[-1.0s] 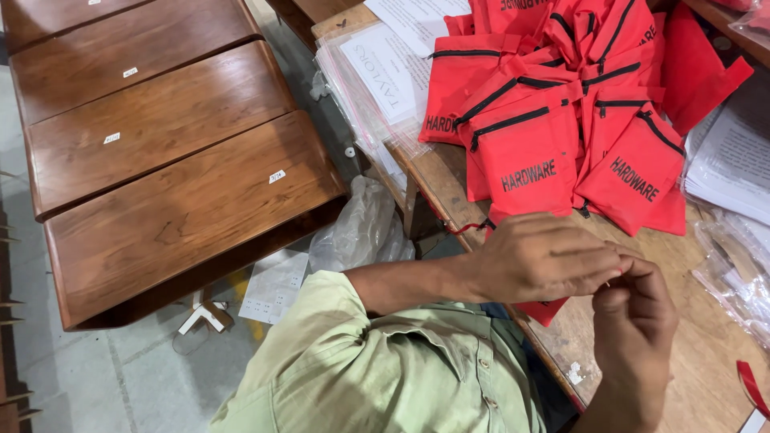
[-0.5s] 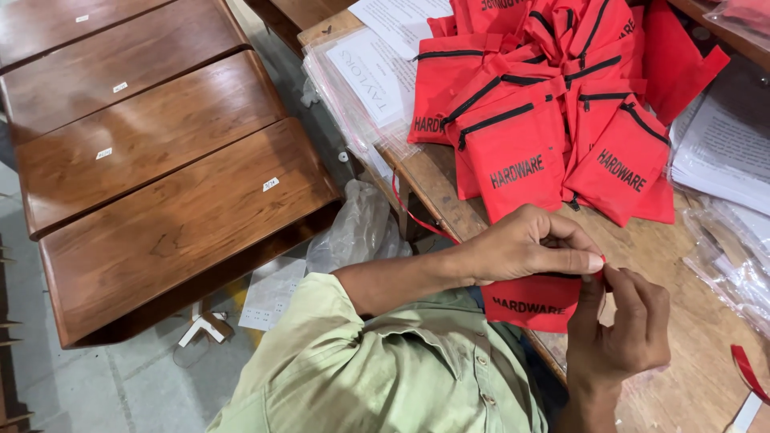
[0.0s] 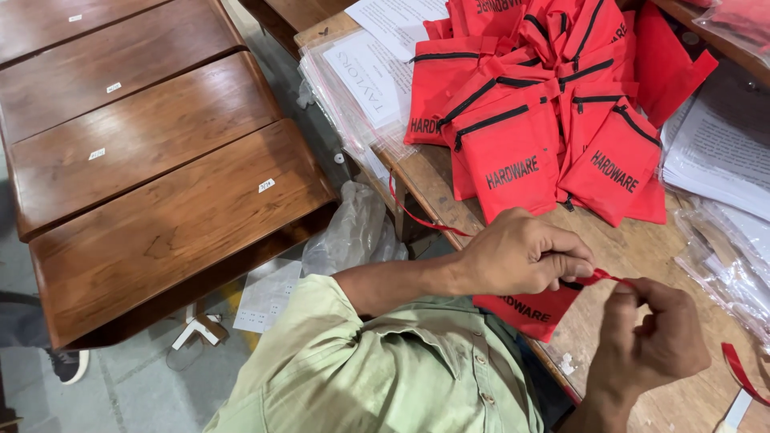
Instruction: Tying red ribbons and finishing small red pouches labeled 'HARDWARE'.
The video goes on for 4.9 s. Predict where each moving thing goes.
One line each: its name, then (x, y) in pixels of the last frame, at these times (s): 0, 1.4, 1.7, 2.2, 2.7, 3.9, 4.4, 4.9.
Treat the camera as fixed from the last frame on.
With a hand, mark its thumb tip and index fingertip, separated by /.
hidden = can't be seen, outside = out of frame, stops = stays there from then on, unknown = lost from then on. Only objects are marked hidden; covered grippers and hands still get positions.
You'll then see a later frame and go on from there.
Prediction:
red HARDWARE pouch: (529, 302) (524, 322) (521, 326) (511, 322) (509, 320) (520, 318) (535, 314) (529, 325)
thin red ribbon: (463, 233) (476, 226) (474, 229) (470, 229) (468, 230) (474, 235) (479, 239) (478, 244)
left hand: (588, 268)/(591, 262) (573, 303)/(594, 272) (580, 303)/(596, 282) (568, 297)/(589, 271) (569, 301)/(586, 275) (572, 297)/(590, 278) (560, 275)/(562, 282) (568, 289)/(573, 291)
right hand: (632, 288)/(631, 292) (605, 286)/(608, 287) (610, 289)/(610, 286) (594, 285)/(603, 287) (598, 280)/(603, 277) (584, 297)/(574, 283) (570, 289)/(593, 290) (577, 302)/(592, 297)

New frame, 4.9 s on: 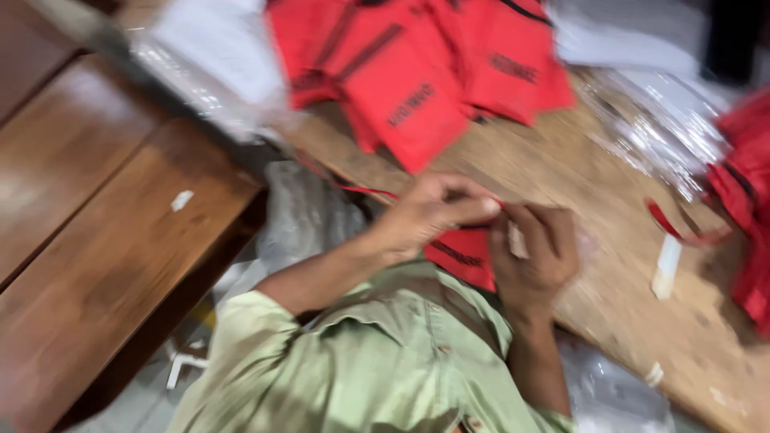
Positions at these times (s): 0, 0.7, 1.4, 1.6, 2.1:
red HARDWARE pouch: (462, 255) (445, 255) (447, 271) (450, 277) (454, 288)
left hand: (487, 206)/(494, 204) (492, 215)/(494, 203) (495, 240)/(498, 225) (497, 248)/(501, 232) (500, 263)/(508, 246)
right hand: (499, 215)/(509, 206) (509, 246)/(502, 245) (508, 236)/(522, 219) (516, 234)/(530, 227) (515, 237)/(525, 237)

